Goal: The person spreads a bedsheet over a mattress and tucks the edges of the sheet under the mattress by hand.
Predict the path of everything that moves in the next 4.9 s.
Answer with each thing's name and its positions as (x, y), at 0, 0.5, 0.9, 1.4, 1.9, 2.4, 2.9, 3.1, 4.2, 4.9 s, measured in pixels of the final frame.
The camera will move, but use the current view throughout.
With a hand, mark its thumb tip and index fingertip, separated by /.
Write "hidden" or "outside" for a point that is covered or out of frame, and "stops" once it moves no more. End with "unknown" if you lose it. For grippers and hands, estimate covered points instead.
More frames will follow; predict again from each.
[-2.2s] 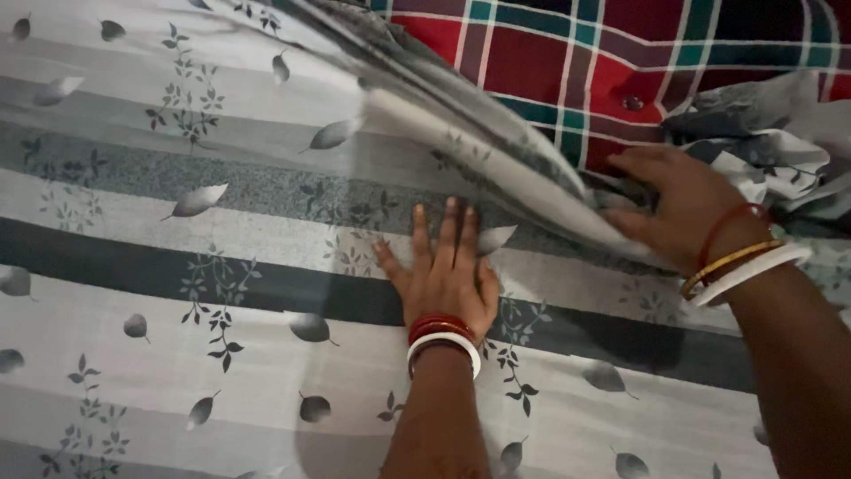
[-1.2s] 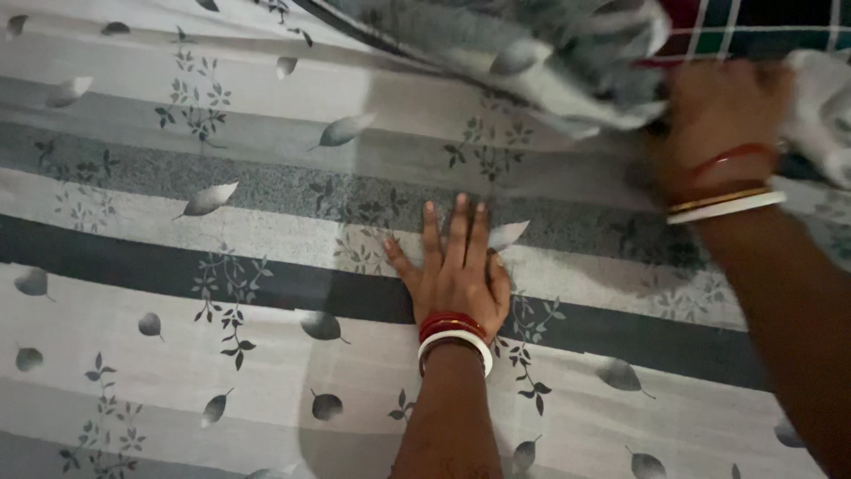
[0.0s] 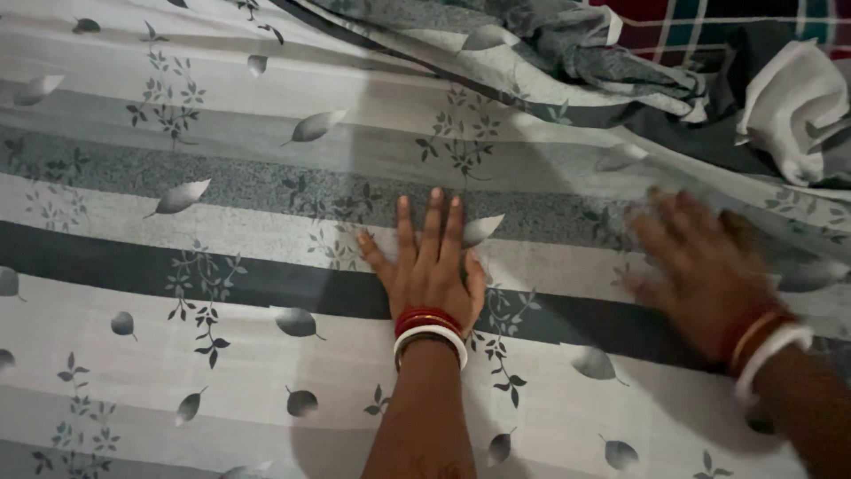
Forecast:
grey and white striped leaf-print bedsheet: (356, 253) (355, 252) (355, 257) (373, 263) (465, 293) (506, 298) (506, 301) (504, 293) (577, 302) (547, 290)
left hand: (465, 255)/(453, 199) (467, 252)/(455, 197) (467, 252)/(454, 199) (494, 256)/(472, 202) (661, 314)/(639, 256) (654, 322)/(639, 255) (671, 323)/(644, 257) (667, 319)/(644, 255) outside/(834, 257) (848, 328)/(821, 258)
right hand: (626, 277)/(634, 210) (651, 241)/(657, 179) (668, 240)/(663, 185) (668, 242)/(665, 184) (668, 237)/(656, 190) (666, 328)/(662, 260) (722, 277)/(730, 214) (736, 372)/(724, 303) outside outside

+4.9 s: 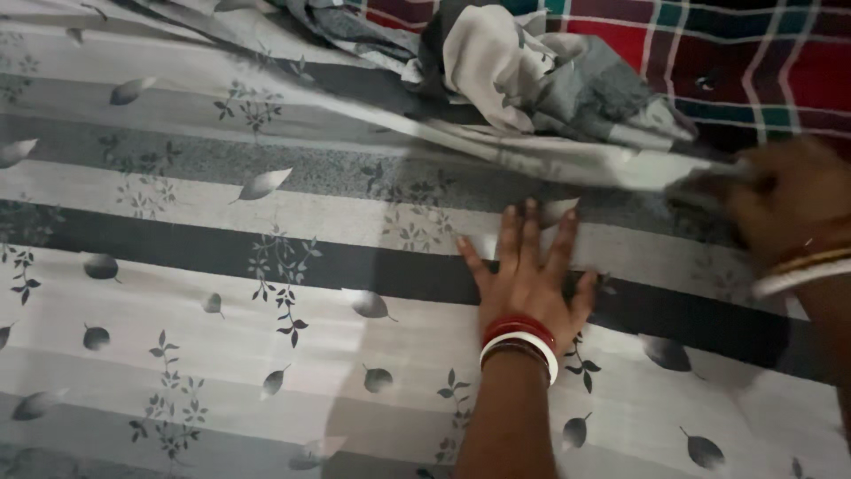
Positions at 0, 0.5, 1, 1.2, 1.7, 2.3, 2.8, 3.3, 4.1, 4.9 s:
grey and white striped leaf-print bedsheet: (379, 253) (380, 256) (378, 256) (379, 253) (380, 255) (381, 256) (377, 261) (351, 285) (314, 291) (245, 311)
left hand: (590, 272)/(568, 207) (589, 273)/(567, 208) (593, 271)/(569, 207) (594, 272)/(570, 208) (592, 274)/(568, 209) (719, 397)/(700, 301) (713, 405)/(705, 320) (491, 332)/(467, 262) (460, 352)/(441, 280) (319, 338)/(295, 284)
right hand: (722, 193)/(744, 154) (748, 146)/(770, 119) (727, 215)/(767, 160) (732, 205)/(775, 148) (736, 263)/(776, 211) (738, 247)/(795, 195) (756, 252)/(797, 205) unknown

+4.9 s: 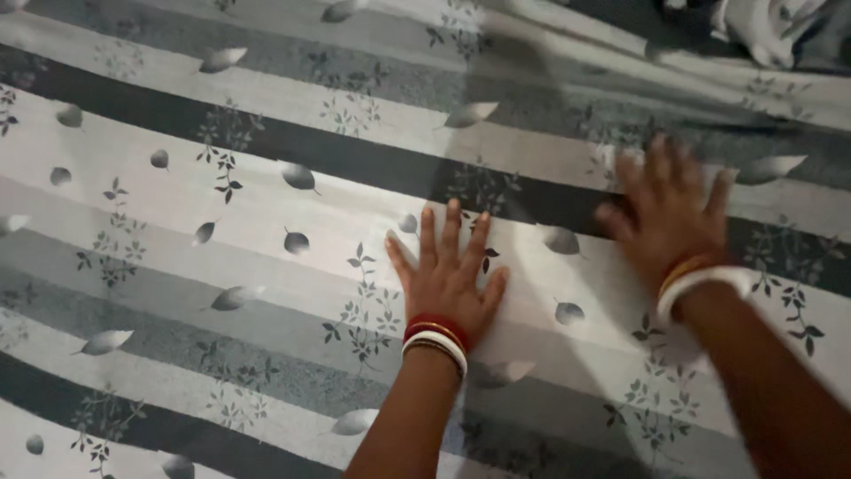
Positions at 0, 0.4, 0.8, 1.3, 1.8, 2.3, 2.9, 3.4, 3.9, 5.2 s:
grey and white striped leaf-print bedsheet: (425, 233) (438, 255) (458, 262) (469, 269) (509, 327) (543, 346) (579, 242) (569, 213) (574, 201) (547, 181)
left hand: (502, 267)/(482, 212) (504, 266)/(484, 211) (531, 338)/(518, 281) (554, 374)/(544, 315) (551, 373)/(542, 316) (619, 411)/(603, 347) (752, 400)/(739, 315) (718, 390)/(703, 317) (707, 385)/(703, 325) (648, 363)/(645, 305)
right hand: (597, 215)/(615, 156) (586, 332)/(603, 269) (591, 370)/(609, 303) (662, 360)/(705, 304) (677, 371)/(698, 308) (751, 433)/(771, 363) outside outside outside (762, 211)/(792, 144)

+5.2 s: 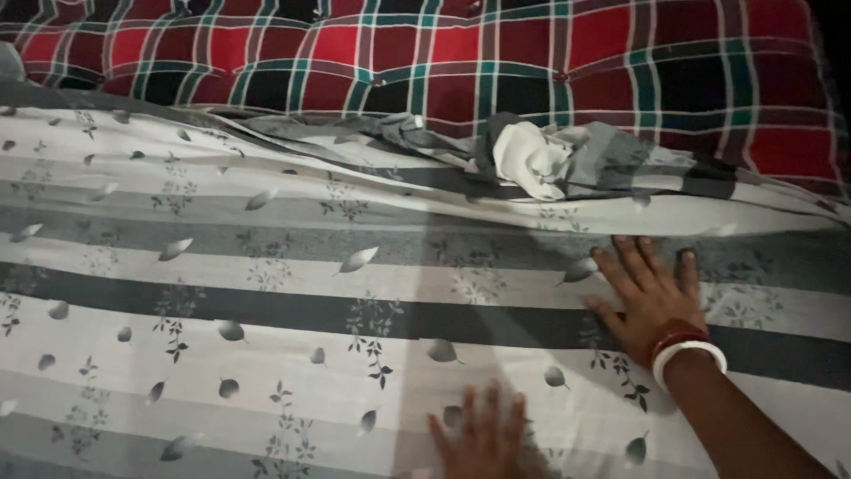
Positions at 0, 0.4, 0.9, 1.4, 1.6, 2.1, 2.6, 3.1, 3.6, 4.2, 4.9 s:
grey and white striped leaf-print bedsheet: (425, 303) (430, 308) (430, 313) (431, 311) (429, 308) (424, 311) (425, 311) (413, 303) (372, 296) (385, 269) (385, 269)
left hand: (546, 451)/(522, 398) (493, 352)/(491, 297) (508, 279)/(496, 236) (538, 328)/(521, 272) (537, 326)/(522, 271) (534, 328)/(519, 273) (530, 331)/(517, 275) (369, 321)/(340, 278) (364, 318)/(339, 276) (368, 319)/(348, 276) (379, 312)/(359, 273)
right hand: (590, 301)/(593, 248) (593, 303)/(599, 251) (594, 305)/(600, 254) (593, 301)/(597, 249) (564, 335)/(563, 279) (568, 286)/(573, 237) (547, 335)/(551, 285) (551, 332)/(551, 284) (550, 342)/(548, 285) (558, 332)/(552, 282) (561, 312)/(556, 277)

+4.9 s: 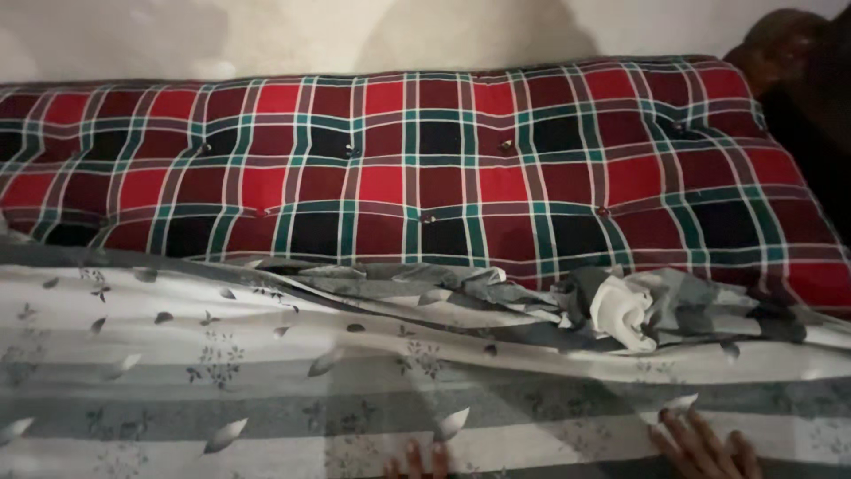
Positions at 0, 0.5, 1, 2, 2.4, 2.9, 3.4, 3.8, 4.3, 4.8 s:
grey and white striped leaf-print bedsheet: (415, 379) (415, 386) (458, 379) (480, 397) (489, 394) (497, 392) (501, 390) (482, 392) stops
left hand: (462, 470)/(436, 428) (437, 475)/(417, 447) (598, 449)/(596, 423) (768, 409)/(729, 364) (774, 410)/(737, 363) (772, 408)/(735, 367) (771, 410)/(736, 367) (770, 410)/(736, 375) (762, 414)/(729, 382) (762, 414)/(725, 381)
right hand: (661, 455)/(651, 420) (675, 421)/(650, 366) (720, 425)/(687, 374) (793, 349)/(786, 328) (838, 325)/(839, 307) (842, 336)/outside outside (789, 359)/(779, 341) (790, 357)/(768, 345) (789, 346)/(780, 344)

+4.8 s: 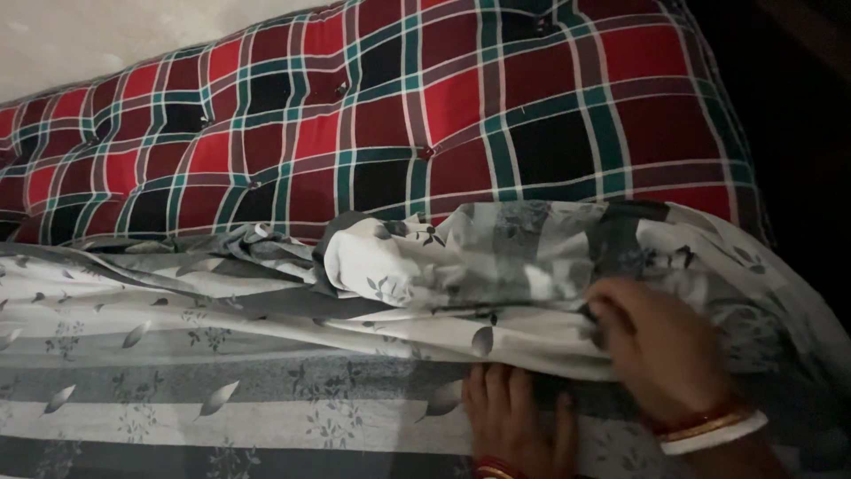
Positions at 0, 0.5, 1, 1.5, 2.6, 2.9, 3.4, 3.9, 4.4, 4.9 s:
grey and white striped leaf-print bedsheet: (375, 359) (377, 357) (388, 350) (406, 339) (427, 331) (430, 325) (429, 328) (420, 333) (418, 336) (397, 346)
left hand: (564, 399)/(521, 354) (566, 396)/(536, 328) (554, 357)/(540, 298) (549, 246)/(542, 236) (596, 243)/(599, 196) (638, 382)/(614, 303) (647, 331)/(634, 255) (547, 401)/(552, 328) (499, 408)/(457, 342) (478, 320)/(404, 283)
right hand: (591, 306)/(595, 303) (600, 304)/(611, 249) (624, 308)/(616, 269) (621, 310)/(607, 294) (615, 329)/(616, 256) (630, 305)/(631, 239) (609, 313)/(589, 281) (590, 332)/(569, 302) (589, 333)/(571, 305) (585, 340)/(573, 300)

